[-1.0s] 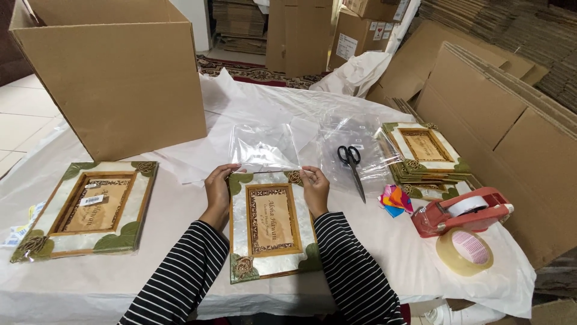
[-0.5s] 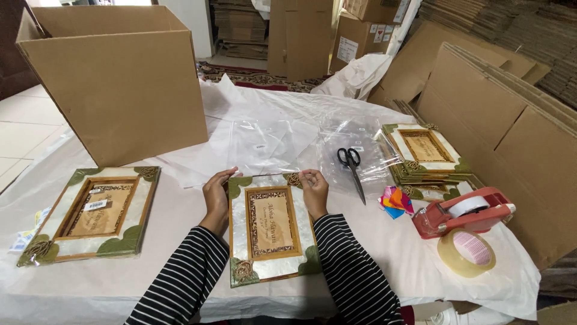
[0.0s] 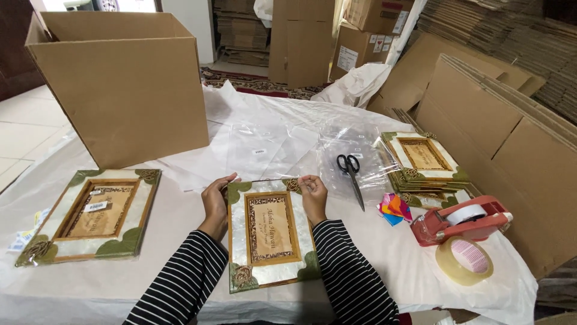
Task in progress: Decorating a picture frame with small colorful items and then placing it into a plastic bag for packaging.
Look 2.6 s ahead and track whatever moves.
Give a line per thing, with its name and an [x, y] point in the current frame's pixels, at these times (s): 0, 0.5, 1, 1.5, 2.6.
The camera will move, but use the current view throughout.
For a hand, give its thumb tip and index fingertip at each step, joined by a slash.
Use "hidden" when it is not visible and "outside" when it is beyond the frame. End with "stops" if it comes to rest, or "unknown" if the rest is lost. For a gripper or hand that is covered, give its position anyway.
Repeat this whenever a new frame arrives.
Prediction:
left hand: [226, 185]/[235, 179] [236, 183]/[235, 178] [240, 184]/[234, 180] [242, 182]/[233, 179] [249, 185]/[239, 178]

